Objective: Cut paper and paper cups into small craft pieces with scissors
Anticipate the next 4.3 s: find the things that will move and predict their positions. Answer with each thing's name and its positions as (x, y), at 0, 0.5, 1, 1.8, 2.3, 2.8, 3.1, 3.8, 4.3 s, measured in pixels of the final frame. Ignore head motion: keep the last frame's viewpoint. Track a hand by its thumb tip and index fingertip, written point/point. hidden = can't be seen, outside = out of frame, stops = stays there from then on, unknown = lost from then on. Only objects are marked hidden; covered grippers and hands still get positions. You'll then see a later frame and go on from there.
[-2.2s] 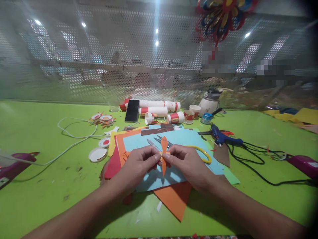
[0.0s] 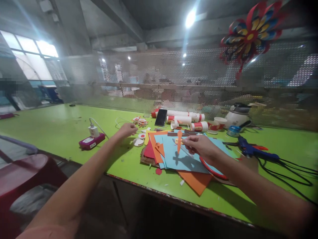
orange paper cutout strip: (179, 141) (138, 137) (139, 141) stops
left hand: (141, 128)/(139, 130) (135, 134)/(133, 132) (136, 134)/(134, 132) (139, 140)/(140, 139) (141, 139)/(141, 138) (137, 130)/(136, 133) unknown
right hand: (181, 140)/(183, 145) (139, 132)/(142, 131) (140, 135)/(143, 134) (174, 142)/(176, 148) (180, 146)/(182, 151) (183, 142)/(183, 144) (188, 138)/(189, 137) (196, 136)/(196, 135) (221, 130)/(220, 129)

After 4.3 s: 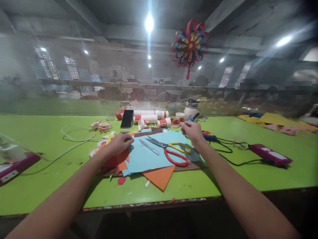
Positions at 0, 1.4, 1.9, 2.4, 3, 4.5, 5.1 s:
red and white paper cup: (143, 124) (144, 125) (144, 122) (142, 131) (143, 136) (136, 137) (135, 133)
scissors with red and yellow handles: (165, 146) (165, 146) (165, 146) (165, 146) (165, 146) hidden (178, 123)
left hand: (134, 141)/(133, 145) (136, 147)/(136, 150) (133, 127)/(139, 134) (138, 131)/(140, 134) (138, 132)/(137, 137) (133, 130)/(134, 132) (132, 129)/(132, 129)
right hand: (178, 124)/(178, 123) (143, 115)/(144, 115) (148, 121)/(146, 122) (147, 135)/(149, 135) (149, 134)/(150, 137) unknown

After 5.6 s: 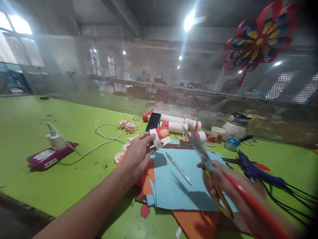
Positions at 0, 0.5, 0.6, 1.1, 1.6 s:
red and white paper cup: (160, 137) (167, 139) (167, 140) (170, 141) (159, 132)
scissors with red and yellow handles: (208, 163) (191, 180) (191, 180) (191, 177) (195, 181)
left hand: (158, 136)/(155, 134) (164, 137)/(162, 137) (165, 139)/(163, 138) (166, 142)/(161, 141) (155, 130)/(153, 130)
right hand: (210, 171)/(202, 173) (186, 192)/(186, 187) (185, 192)/(185, 185) (185, 192)/(187, 175) (193, 195)/(190, 189)

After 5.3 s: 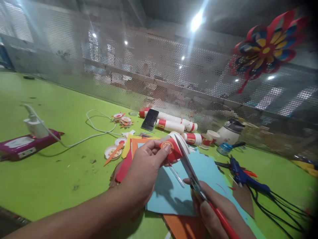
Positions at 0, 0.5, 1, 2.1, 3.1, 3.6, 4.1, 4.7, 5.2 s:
red and white paper cup: (172, 147) (173, 148) (172, 147) (172, 148) (172, 148) (173, 149) (172, 149) (167, 170) (167, 170)
scissors with red and yellow handles: hidden (196, 187) (196, 186) (196, 187) hidden (197, 188) (197, 188) (203, 177) (218, 177)
red paper cup piece: hidden hidden hidden hidden hidden hidden hidden (170, 154) (196, 204)
left hand: (175, 145)/(172, 147) (175, 145)/(172, 148) (174, 144)/(171, 148) (174, 145)/(171, 148) (173, 146)/(170, 149) (175, 147)/(173, 150) (175, 148)/(172, 151) (176, 148)/(173, 152) (209, 203)/(207, 190)

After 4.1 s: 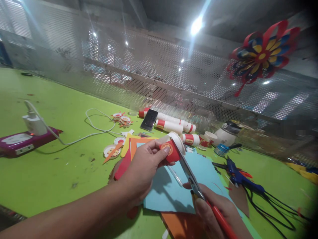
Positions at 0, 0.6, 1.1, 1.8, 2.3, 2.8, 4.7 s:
red and white paper cup: (171, 148) (169, 173) stops
scissors with red and yellow handles: (195, 187) (201, 176) (215, 175) (242, 176) (242, 176) (227, 182) hidden
red paper cup piece: hidden (170, 153) (194, 201) (208, 188) (208, 185) (199, 187) (183, 147)
left hand: (174, 147)/(171, 150) (175, 147)/(172, 151) (206, 199)/(205, 188) (200, 181)/(198, 181) (208, 184)/(201, 183) (200, 180)/(197, 168) (182, 150)/(180, 154)
right hand: (194, 197)/(185, 193) (200, 181)/(192, 181) (206, 191)/(200, 172) (220, 186)/(220, 166) (222, 186)/(221, 166) (208, 196)/(207, 172) unknown

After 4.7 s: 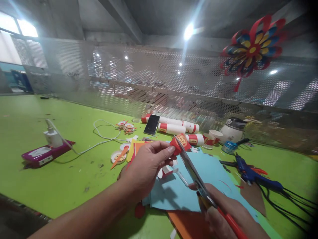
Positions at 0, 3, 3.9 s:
red paper cup piece: (179, 145) (174, 149) (203, 194)
left hand: (177, 147)/(177, 152) (177, 149)/(176, 153) (209, 197)/(205, 194)

